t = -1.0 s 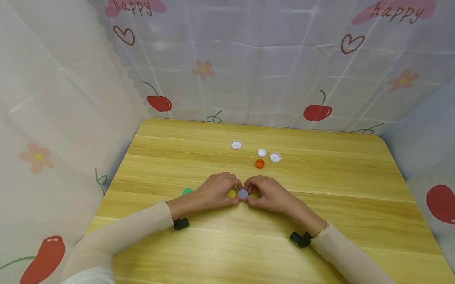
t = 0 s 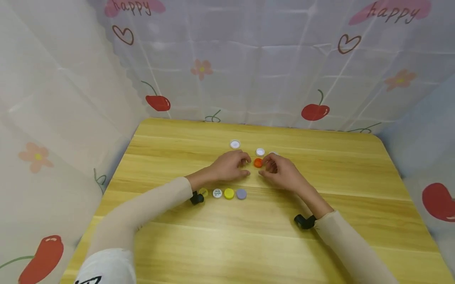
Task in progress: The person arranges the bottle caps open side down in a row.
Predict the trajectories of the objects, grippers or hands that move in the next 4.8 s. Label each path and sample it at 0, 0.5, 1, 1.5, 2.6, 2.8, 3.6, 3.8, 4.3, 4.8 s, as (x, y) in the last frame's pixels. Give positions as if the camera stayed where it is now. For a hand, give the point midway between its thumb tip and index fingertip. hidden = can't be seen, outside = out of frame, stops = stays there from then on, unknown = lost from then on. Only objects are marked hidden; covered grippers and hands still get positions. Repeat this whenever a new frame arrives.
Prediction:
orange bottle cap: (258, 163) (259, 162) (259, 163) (256, 171) (254, 184) stops
left hand: (251, 168) (260, 162) (260, 164) (255, 172) (250, 183) (250, 184) (250, 184) (250, 185) stops
right hand: (263, 169) (263, 164) (262, 165) (260, 174) (257, 186) (257, 187) (258, 183) (258, 185) (258, 187) (256, 189)

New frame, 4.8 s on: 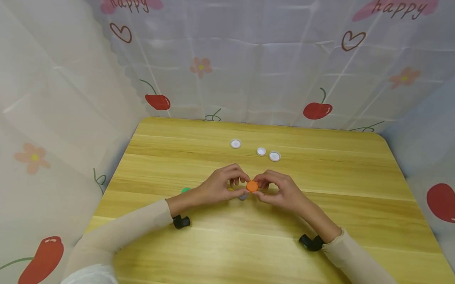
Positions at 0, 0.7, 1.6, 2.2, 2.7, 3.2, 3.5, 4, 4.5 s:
orange bottle cap: (252, 186) (256, 193) stops
white bottle cap with pink print: (261, 151) (261, 151) (261, 151) (262, 152) (262, 152) (262, 153) (262, 162) (258, 183) (257, 186)
left hand: (250, 189) (254, 195) (254, 192) (261, 153) (261, 152) (262, 153) (261, 163) (257, 187) (253, 185)
right hand: (256, 190) (259, 196) (261, 193) (267, 155) (265, 154) (265, 154) (265, 164) (262, 186) (261, 188)

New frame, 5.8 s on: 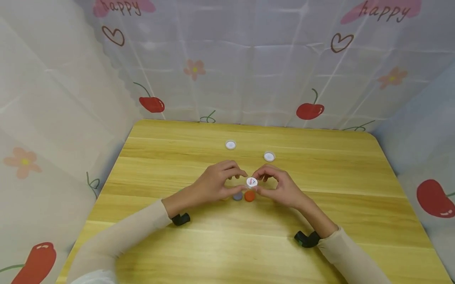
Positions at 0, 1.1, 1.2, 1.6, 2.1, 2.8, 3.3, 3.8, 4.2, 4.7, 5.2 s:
white bottle cap with pink print: (252, 182) (264, 195) stops
white bottle cap with clear rim: (269, 156) (269, 156) (269, 156) (269, 156) (269, 156) (270, 157) (270, 158) (265, 174) (261, 187) (257, 190) (253, 181)
left hand: (248, 184) (262, 197) (262, 197) (262, 198) (264, 176) (270, 157) (270, 159) (264, 176) (259, 190) (251, 188) (247, 182)
right hand: (255, 185) (267, 198) (267, 198) (266, 198) (275, 184) (274, 158) (273, 160) (269, 177) (263, 190) (261, 192) (262, 184)

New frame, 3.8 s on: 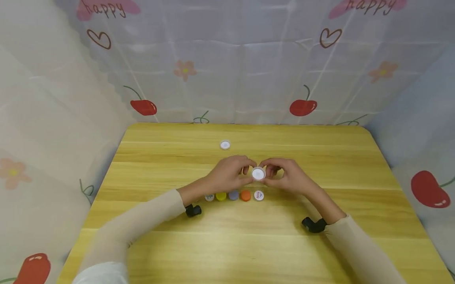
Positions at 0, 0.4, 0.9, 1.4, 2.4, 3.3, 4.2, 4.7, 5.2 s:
white bottle cap with clear rim: (258, 174) (254, 186) (251, 190) (246, 181) (251, 181) (271, 194) stops
left hand: (259, 175) (254, 189) (245, 188) (241, 182) (248, 183) (269, 195) (270, 196) (242, 169) (220, 149)
right hand: (263, 176) (257, 189) (255, 191) (256, 183) (255, 184) (274, 198) (275, 199) (259, 176) (236, 152)

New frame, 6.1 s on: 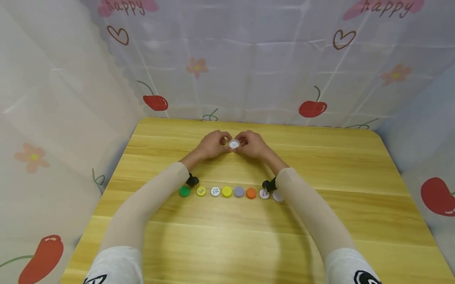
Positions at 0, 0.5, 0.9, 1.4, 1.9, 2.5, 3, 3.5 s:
white bottle cap with clear rim: (234, 144) (243, 162) (250, 181) (252, 184) (250, 176) (252, 179) (259, 180) (271, 187)
left hand: (234, 146) (242, 165) (249, 184) (247, 182) (245, 178) (249, 176) (256, 183) (268, 189)
right hand: (237, 146) (245, 165) (253, 183) (256, 186) (255, 179) (257, 178) (262, 183) (274, 190)

